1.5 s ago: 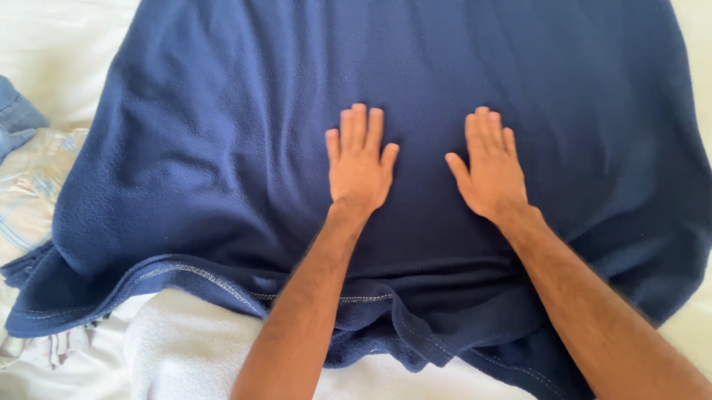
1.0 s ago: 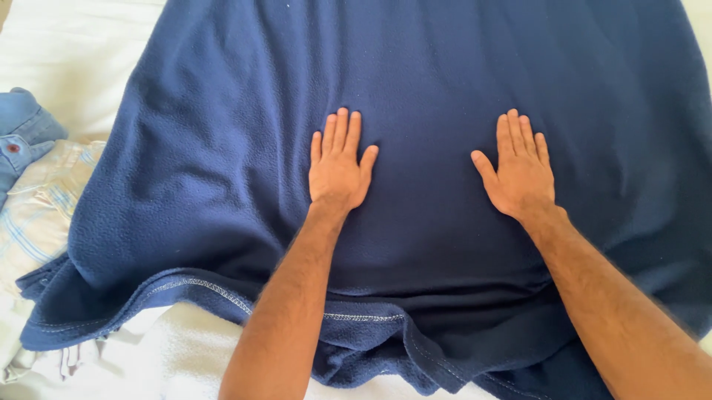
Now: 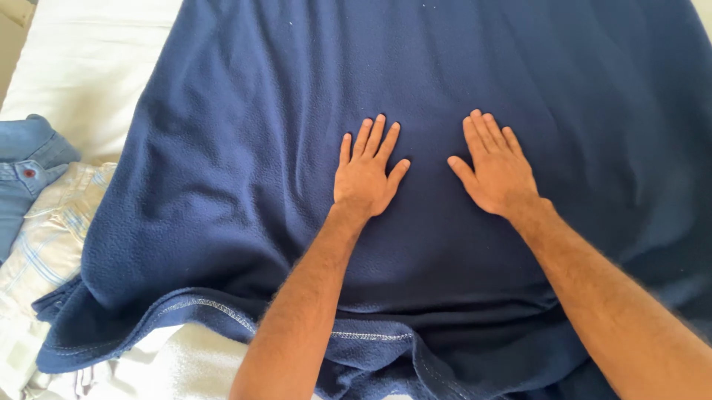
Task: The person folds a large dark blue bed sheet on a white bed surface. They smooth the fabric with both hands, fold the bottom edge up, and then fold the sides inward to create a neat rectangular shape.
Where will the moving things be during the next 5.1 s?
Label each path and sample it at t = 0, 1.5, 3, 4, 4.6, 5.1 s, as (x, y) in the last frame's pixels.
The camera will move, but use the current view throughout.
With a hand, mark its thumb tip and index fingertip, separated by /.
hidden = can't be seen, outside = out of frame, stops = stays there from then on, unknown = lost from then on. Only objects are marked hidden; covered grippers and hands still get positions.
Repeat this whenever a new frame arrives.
left hand: (406, 161)/(394, 122) (395, 150)/(375, 114) (372, 218)/(346, 184) (371, 223)/(331, 195) (409, 229)/(390, 190) (392, 230)/(351, 195)
right hand: (453, 158)/(471, 117) (475, 148)/(498, 109) (505, 217)/(536, 180) (507, 219)/(543, 184) (459, 242)/(480, 193) (463, 239)/(495, 193)

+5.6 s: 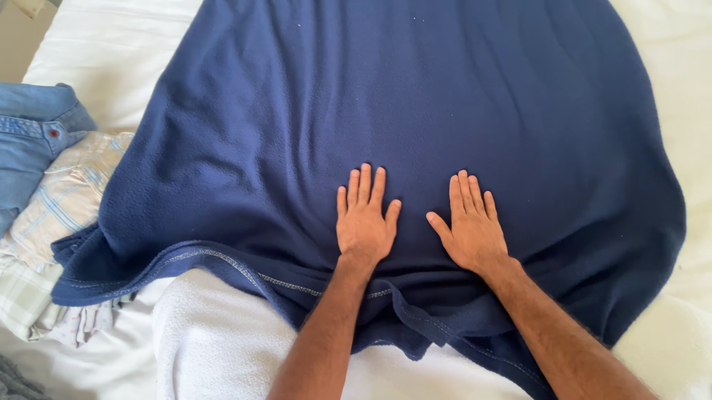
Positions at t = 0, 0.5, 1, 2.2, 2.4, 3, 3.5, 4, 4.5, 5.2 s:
left hand: (398, 202)/(380, 169) (367, 193)/(336, 169) (412, 211)/(404, 174) (402, 198)/(387, 164) (389, 191)/(372, 159) (356, 182)/(316, 161) (339, 176)/(297, 161) (404, 196)/(386, 161) (358, 179)/(327, 156) (351, 188)/(311, 168)
right hand: (432, 215)/(457, 178) (449, 213)/(483, 184) (432, 211)/(449, 174) (435, 207)/(456, 170) (439, 205)/(463, 170) (454, 203)/(484, 171) (463, 199)/(496, 173) (439, 204)/(457, 167) (456, 196)/(483, 165) (479, 196)/(516, 173)

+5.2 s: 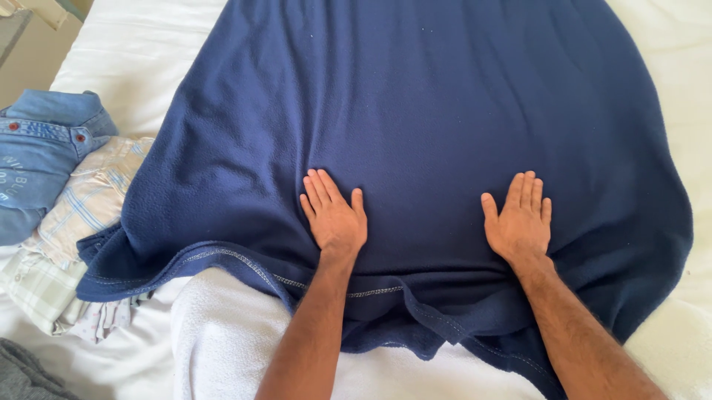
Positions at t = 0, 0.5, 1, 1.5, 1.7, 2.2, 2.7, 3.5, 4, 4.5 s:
dark blue fleece sheet: (417, 153) (414, 156) (406, 156) (406, 159) (407, 159) (422, 154) (405, 159) (471, 146) (459, 155) (444, 152)
left hand: (358, 189)/(319, 169) (407, 218)/(395, 185) (379, 206)/(349, 180) (361, 202)/(321, 182) (361, 201)/(316, 185) (419, 216)/(396, 182) (401, 204)/(377, 175) (451, 236)/(409, 201) (451, 252)/(421, 214) (377, 197)/(355, 166)
right hand: (485, 196)/(522, 174) (449, 222)/(473, 188) (459, 215)/(490, 187) (469, 212)/(502, 187) (475, 210)/(509, 187) (501, 196)/(533, 168) (613, 175)/(675, 176) unknown

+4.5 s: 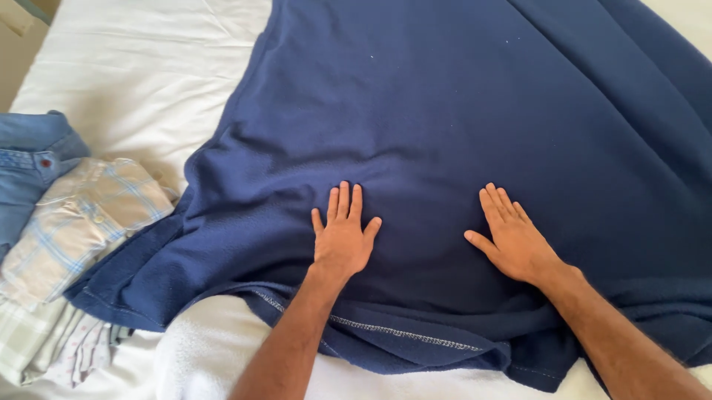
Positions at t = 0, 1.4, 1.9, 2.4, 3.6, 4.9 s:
dark blue fleece sheet: (451, 172) (433, 147) (416, 146) (407, 124) (462, 152) (468, 145)
left hand: (379, 221)/(354, 187) (251, 72)/(249, 76) (226, 40)/(208, 43) (201, 20)/(143, 2) (340, 288)/(304, 217) (447, 219)/(443, 201)
right hand: (469, 233)/(486, 191) (570, 161)/(608, 143) unknown

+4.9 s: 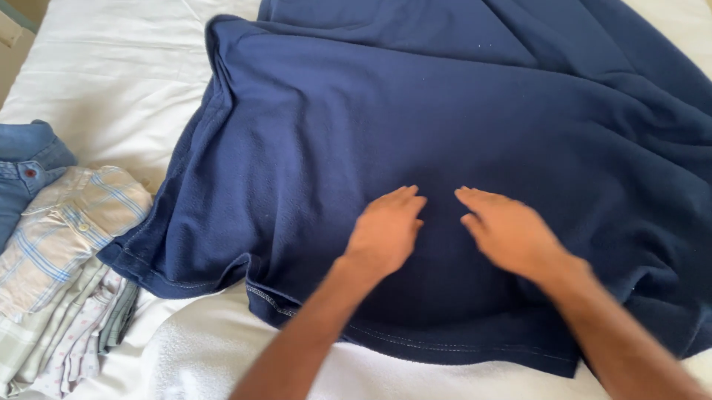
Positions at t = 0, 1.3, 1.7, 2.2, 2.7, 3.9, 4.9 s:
dark blue fleece sheet: (434, 156) (441, 162) (442, 160) (438, 164) (447, 165) (440, 175) (438, 171)
left hand: (415, 225)/(412, 208) (374, 223)/(346, 194) (385, 233)/(353, 204) (388, 238)/(368, 205) (387, 267)/(375, 223) (384, 270)/(354, 235) (387, 246)/(369, 210)
right hand: (465, 225)/(463, 200) (449, 233)/(489, 200) (453, 234)/(492, 205) (436, 251)/(461, 216) (450, 249)/(484, 219) (446, 281)/(484, 250) (421, 256)/(441, 217)

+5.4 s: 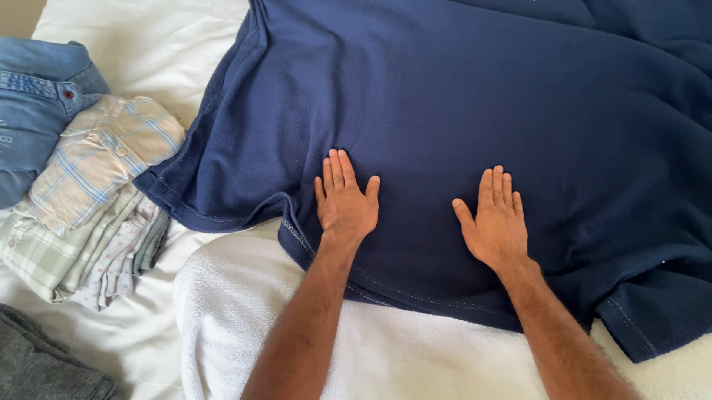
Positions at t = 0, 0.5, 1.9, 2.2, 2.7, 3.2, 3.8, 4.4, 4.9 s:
dark blue fleece sheet: (462, 120) (453, 119) (449, 112) (447, 106) (441, 109) (441, 107) (444, 106) (452, 98) (444, 100)
left hand: (375, 178)/(339, 151) (343, 162)/(291, 144) (429, 123)/(423, 89) (399, 102)/(382, 66) (361, 93)/(324, 69) (358, 93)/(320, 69) (424, 95)/(413, 57) (423, 63)/(401, 26) (425, 58)/(422, 20)
right hand: (458, 201)/(493, 171) (470, 193)/(518, 172) (458, 124)/(466, 93) (476, 113)/(493, 78) (498, 108)/(527, 78) (494, 123)/(531, 96) (454, 111)/(477, 72) (475, 92)/(508, 54) (465, 64)/(495, 27)

